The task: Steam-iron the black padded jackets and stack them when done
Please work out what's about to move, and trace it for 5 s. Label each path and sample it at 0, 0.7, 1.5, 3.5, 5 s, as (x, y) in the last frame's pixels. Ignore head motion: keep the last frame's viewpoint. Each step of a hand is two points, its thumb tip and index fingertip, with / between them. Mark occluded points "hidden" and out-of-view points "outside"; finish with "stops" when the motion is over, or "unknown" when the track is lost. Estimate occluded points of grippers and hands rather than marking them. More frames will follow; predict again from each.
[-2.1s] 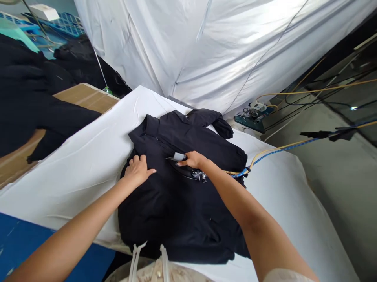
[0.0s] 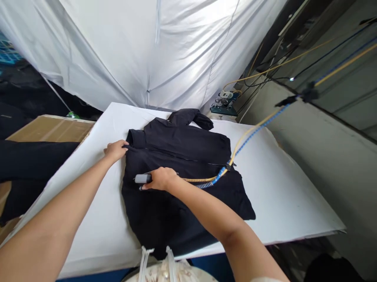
steam iron: (152, 183) (248, 190) (301, 201) stops
black padded jacket: (180, 176) (173, 170) (192, 165) (215, 162) (218, 157)
left hand: (124, 148)/(126, 145) (190, 166)/(193, 162) (208, 164)/(207, 155) (241, 170)/(242, 164) (240, 186)/(242, 183)
right hand: (139, 189)/(148, 180) (244, 176)/(249, 180) (235, 158)/(235, 162) (279, 198)/(286, 191) unknown

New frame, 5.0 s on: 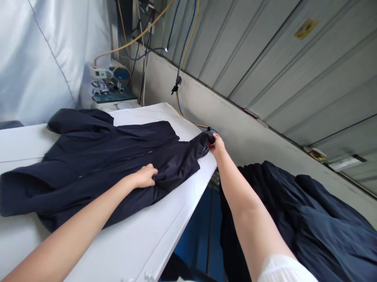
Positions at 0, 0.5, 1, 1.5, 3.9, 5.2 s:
black padded jacket: (109, 168) (109, 167) (114, 170) (117, 171) (125, 171) (119, 171)
left hand: (152, 183)/(155, 176) (137, 156)/(130, 149) (135, 159)/(129, 159) (115, 166)/(122, 161) (108, 144)/(87, 136) (155, 164)/(147, 154)

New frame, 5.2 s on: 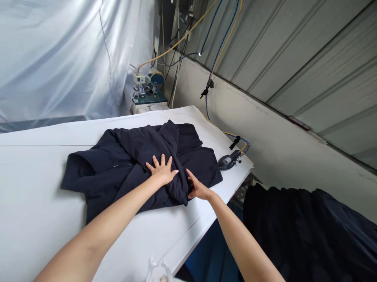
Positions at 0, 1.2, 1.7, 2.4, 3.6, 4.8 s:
steam iron: (229, 161) (231, 161) (227, 164) (179, 148) (192, 179) (176, 146)
black padded jacket: (144, 168) (151, 170) (157, 169) (161, 171) (151, 169) (147, 171)
left hand: (176, 168)/(170, 156) (195, 180)/(189, 167) (193, 173)/(187, 162) (136, 160)/(139, 155) (114, 158)/(117, 148) (119, 151)/(123, 144)
right hand: (189, 198)/(188, 170) (227, 164)/(221, 158) (231, 165)/(226, 160) (172, 138)/(181, 139) (181, 182)/(184, 172) (162, 138)/(170, 136)

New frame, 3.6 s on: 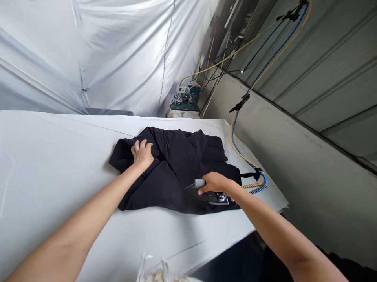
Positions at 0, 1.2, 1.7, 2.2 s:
steam iron: (211, 194) (202, 156) (238, 165) (248, 162)
black padded jacket: (174, 171) (170, 172) (179, 175) (189, 178)
left hand: (148, 152)/(152, 145) (153, 147)/(157, 142) (186, 153)/(179, 141) (165, 136)/(163, 132)
right hand: (199, 193)/(203, 185) (190, 145)/(197, 145) (229, 153)/(234, 158) (217, 137)/(217, 137)

